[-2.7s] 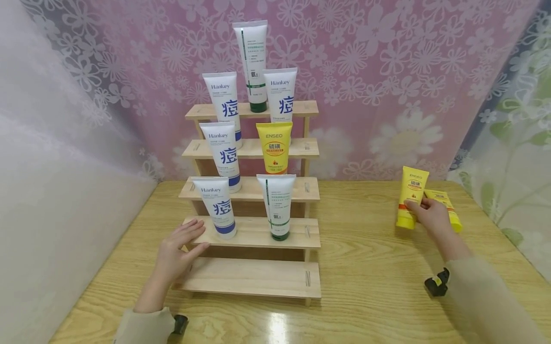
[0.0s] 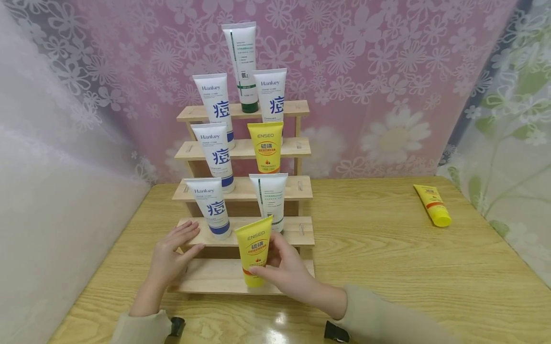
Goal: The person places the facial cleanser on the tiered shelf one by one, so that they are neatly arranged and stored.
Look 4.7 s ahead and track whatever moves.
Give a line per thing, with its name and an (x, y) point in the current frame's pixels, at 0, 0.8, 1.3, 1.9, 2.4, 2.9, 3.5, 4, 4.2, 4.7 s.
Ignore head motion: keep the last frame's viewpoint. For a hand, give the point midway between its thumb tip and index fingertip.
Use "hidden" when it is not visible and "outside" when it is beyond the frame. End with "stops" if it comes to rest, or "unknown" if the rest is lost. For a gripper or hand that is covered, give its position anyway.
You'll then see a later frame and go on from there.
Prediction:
yellow facial cleanser tube: (255, 250) (216, 253) (208, 257) stops
right hand: (258, 252) (223, 255) (217, 260) (217, 261) (220, 260) (233, 259) (268, 253) (305, 246) (321, 241) (363, 219)

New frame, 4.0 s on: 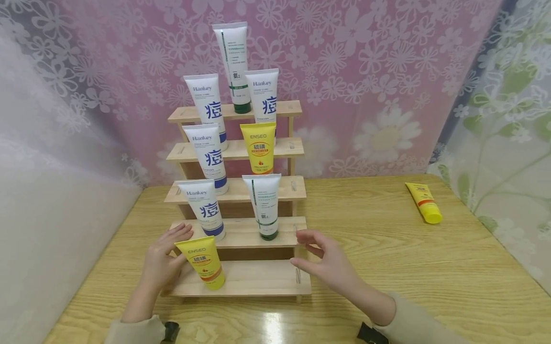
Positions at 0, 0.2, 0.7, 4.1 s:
right hand: (299, 246) (315, 241) (356, 218) (420, 209)

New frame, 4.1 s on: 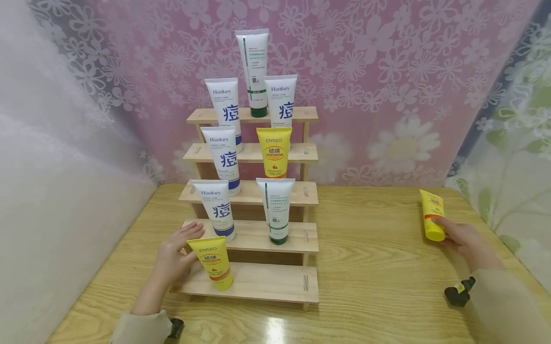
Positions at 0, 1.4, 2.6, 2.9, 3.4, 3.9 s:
yellow facial cleanser tube: (433, 214) (380, 220) (296, 253) (284, 257) (277, 257) (278, 258)
right hand: (436, 223) (375, 236) (297, 262) (287, 268) stops

